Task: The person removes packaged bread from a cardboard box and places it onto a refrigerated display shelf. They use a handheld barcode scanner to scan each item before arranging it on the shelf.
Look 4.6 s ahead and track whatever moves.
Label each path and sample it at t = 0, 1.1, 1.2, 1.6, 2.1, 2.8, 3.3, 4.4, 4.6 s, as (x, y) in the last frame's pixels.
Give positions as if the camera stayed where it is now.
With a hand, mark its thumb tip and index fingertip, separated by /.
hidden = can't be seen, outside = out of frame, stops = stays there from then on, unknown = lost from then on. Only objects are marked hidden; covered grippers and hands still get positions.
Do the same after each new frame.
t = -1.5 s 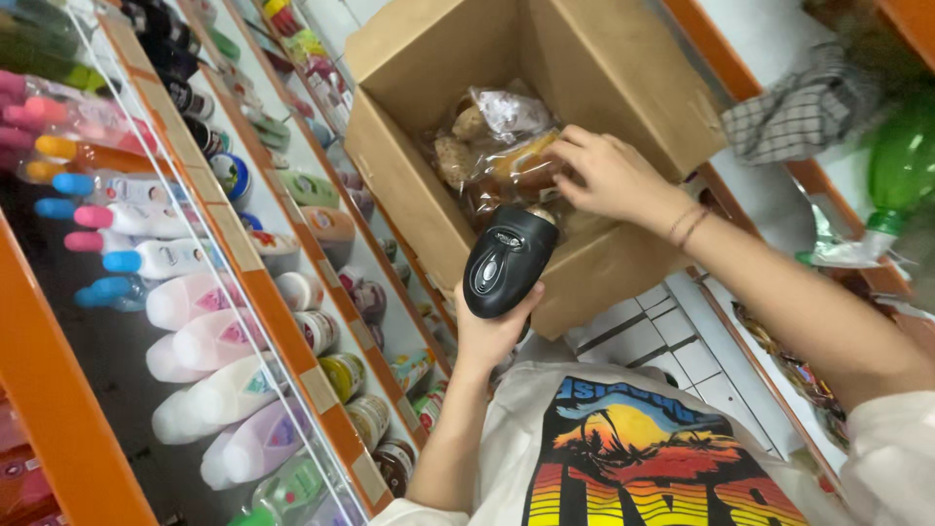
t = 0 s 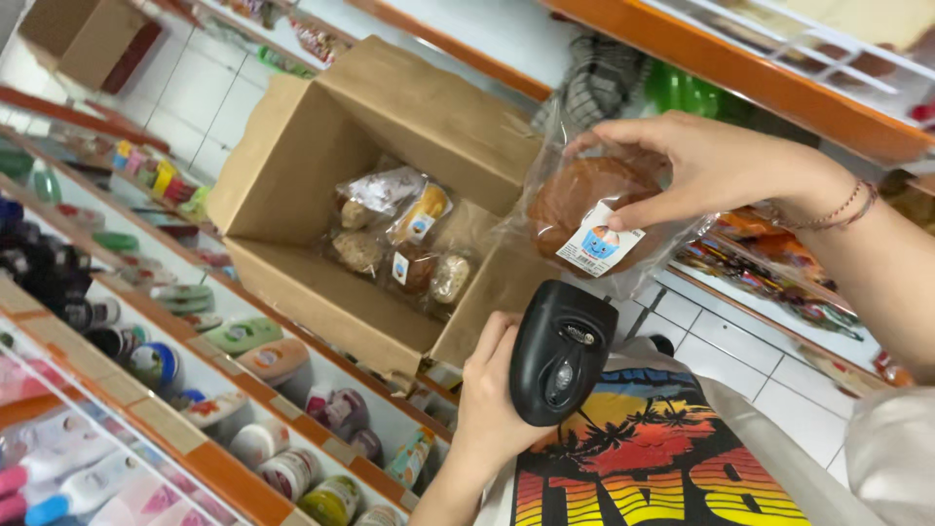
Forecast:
black barcode scanner: (561, 351) outside outside outside outside outside outside (444, 293) (348, 289)
round brown bun in clear wrapper: (592, 213) outside outside outside outside outside outside hidden hidden
left hand: (568, 384)/(542, 325) outside outside outside outside outside outside (484, 317)/(466, 297) (385, 298)/(376, 288)
right hand: (611, 230)/(565, 157) outside outside outside outside outside outside (510, 252)/(493, 234) (412, 203)/(398, 185)

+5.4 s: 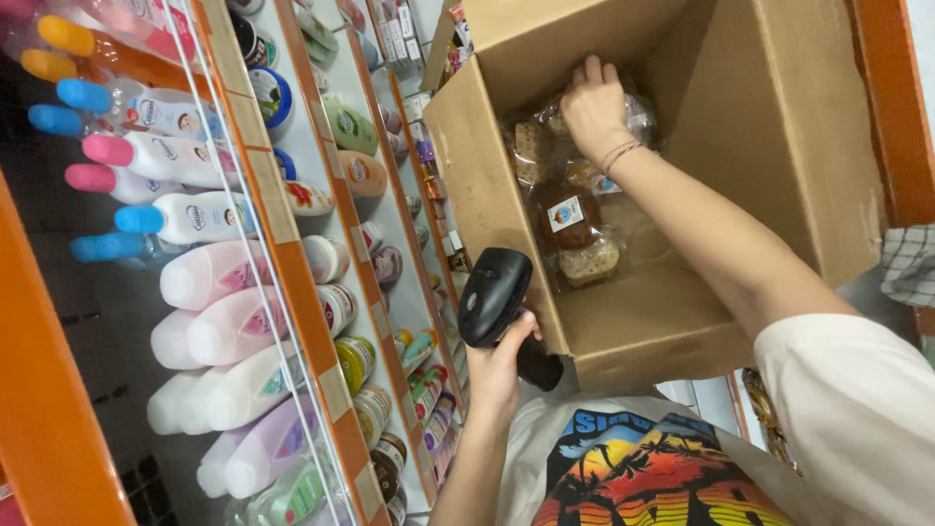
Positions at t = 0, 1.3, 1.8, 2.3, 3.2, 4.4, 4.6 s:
black barcode scanner: (495, 298) outside outside outside outside outside outside
wrapped yellow cake with chocolate edges: (557, 118) outside outside outside outside hidden outside
left hand: (532, 319)/(521, 299) outside/(892, 472) outside outside outside outside outside
right hand: (577, 104)/(582, 96) outside outside outside outside outside outside

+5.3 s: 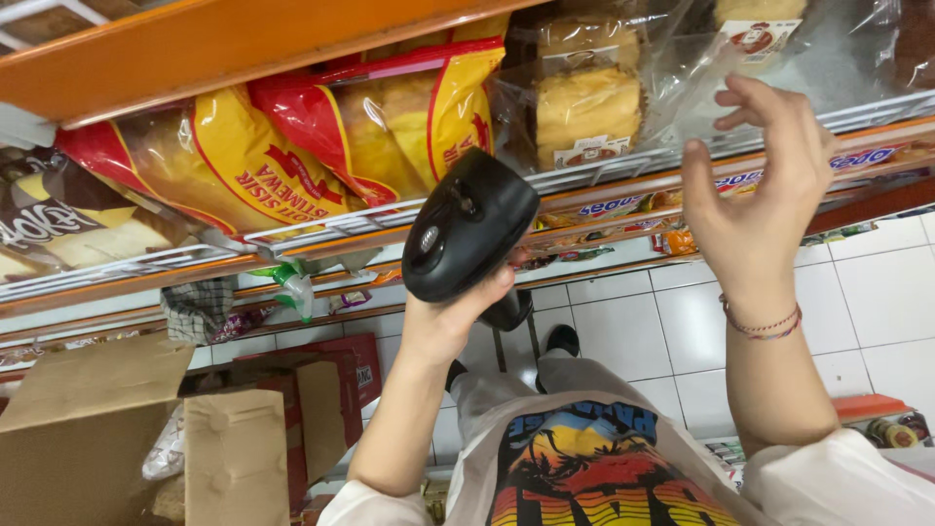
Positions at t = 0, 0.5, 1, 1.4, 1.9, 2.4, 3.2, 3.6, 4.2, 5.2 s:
black barcode scanner: (467, 226) (370, 379) outside outside outside outside outside outside (401, 514) (529, 487)
wrapped yellow cake with chocolate edges: (179, 499) (179, 499) (179, 499) (179, 499) (179, 499) (184, 432) (132, 491) (269, 446) (516, 382) (631, 416)
left hand: (511, 279)/(498, 234) (403, 402)/(395, 370) outside outside outside outside outside outside outside/(392, 503) outside/(556, 480)
right hand: (699, 154)/(725, 104) (478, 348)/(468, 335) (163, 504)/(131, 506) (121, 505)/(103, 507) (202, 454)/(200, 447) (181, 475)/(172, 474) (61, 482)/(88, 476) (208, 459)/(228, 401) (486, 451)/(553, 369) outside/(726, 407)

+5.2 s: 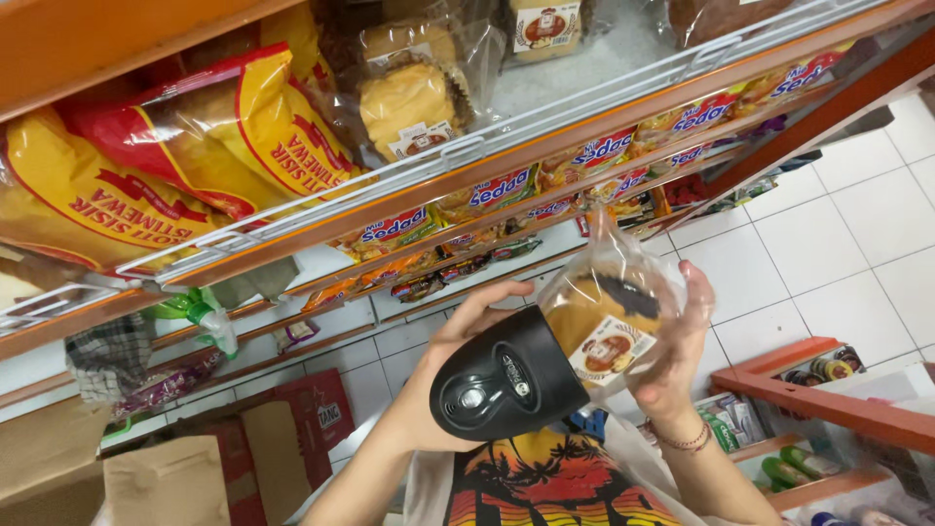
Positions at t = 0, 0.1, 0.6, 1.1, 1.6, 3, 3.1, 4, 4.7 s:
black barcode scanner: (505, 377) (514, 386) (524, 353) (527, 288) (559, 172) (300, 393) (265, 439) outside outside
wrapped yellow cake with chocolate edges: (605, 321) (617, 334) (602, 268) (591, 155) (592, 30) hidden hidden hidden hidden
round brown bun in clear wrapper: outside outside outside outside outside outside outside (179, 514) (177, 525)
left hand: (518, 433)/(531, 365) (522, 434)/(535, 364) (546, 394)/(550, 334) (558, 302)/(550, 227) (568, 202)/(563, 128) (344, 393)/(327, 387) (307, 433)/(289, 430) outside outside
right hand: (652, 391)/(683, 272) (638, 376)/(678, 269) (667, 311)/(672, 248) (658, 181)/(659, 136) (655, 58)/outside (395, 305)/(394, 294) (341, 342)/(337, 335) (195, 491)/(198, 454) (199, 509)/(199, 469)

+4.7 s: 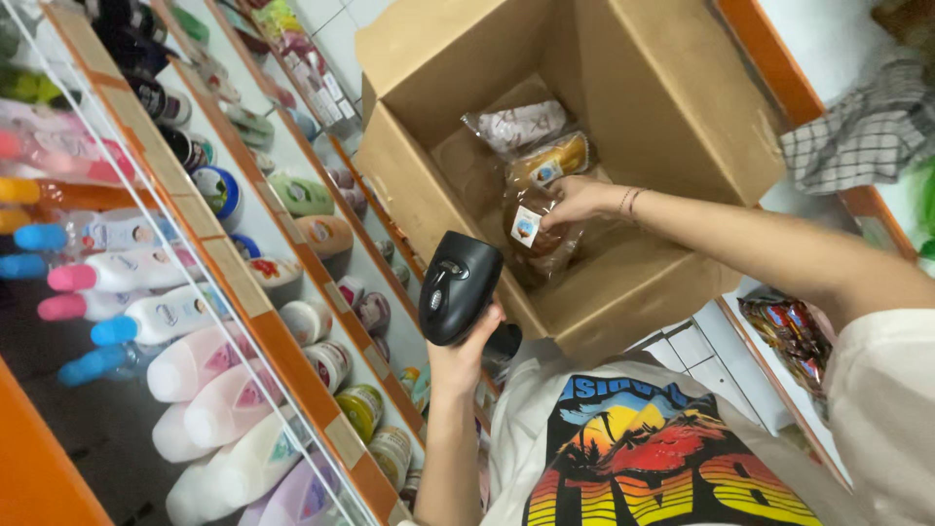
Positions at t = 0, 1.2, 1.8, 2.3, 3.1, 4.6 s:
black barcode scanner: (459, 288) (810, 426) outside outside outside outside
round brown bun in clear wrapper: (538, 224) (865, 320) outside outside outside outside
left hand: (501, 312)/(487, 294) (798, 460)/(813, 397) outside outside outside outside
right hand: (544, 227)/(551, 195) (927, 406)/outside outside outside outside outside

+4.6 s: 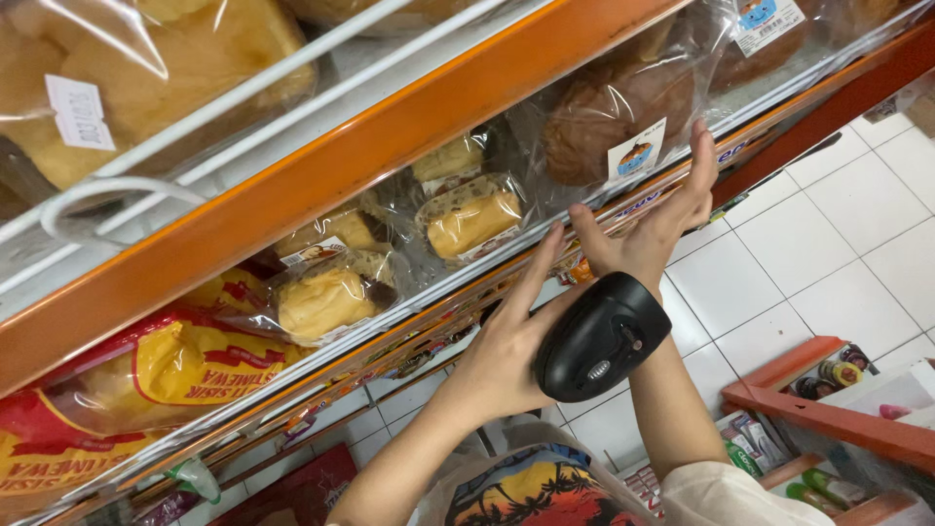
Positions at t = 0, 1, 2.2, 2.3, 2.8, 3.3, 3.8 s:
black barcode scanner: (599, 338) (550, 365) outside outside outside outside outside
left hand: (586, 380)/(594, 281) (547, 405)/(545, 317) outside outside outside outside outside
right hand: (568, 203)/(699, 144) (581, 175)/(679, 107) (277, 517)/(263, 471) outside outside outside outside

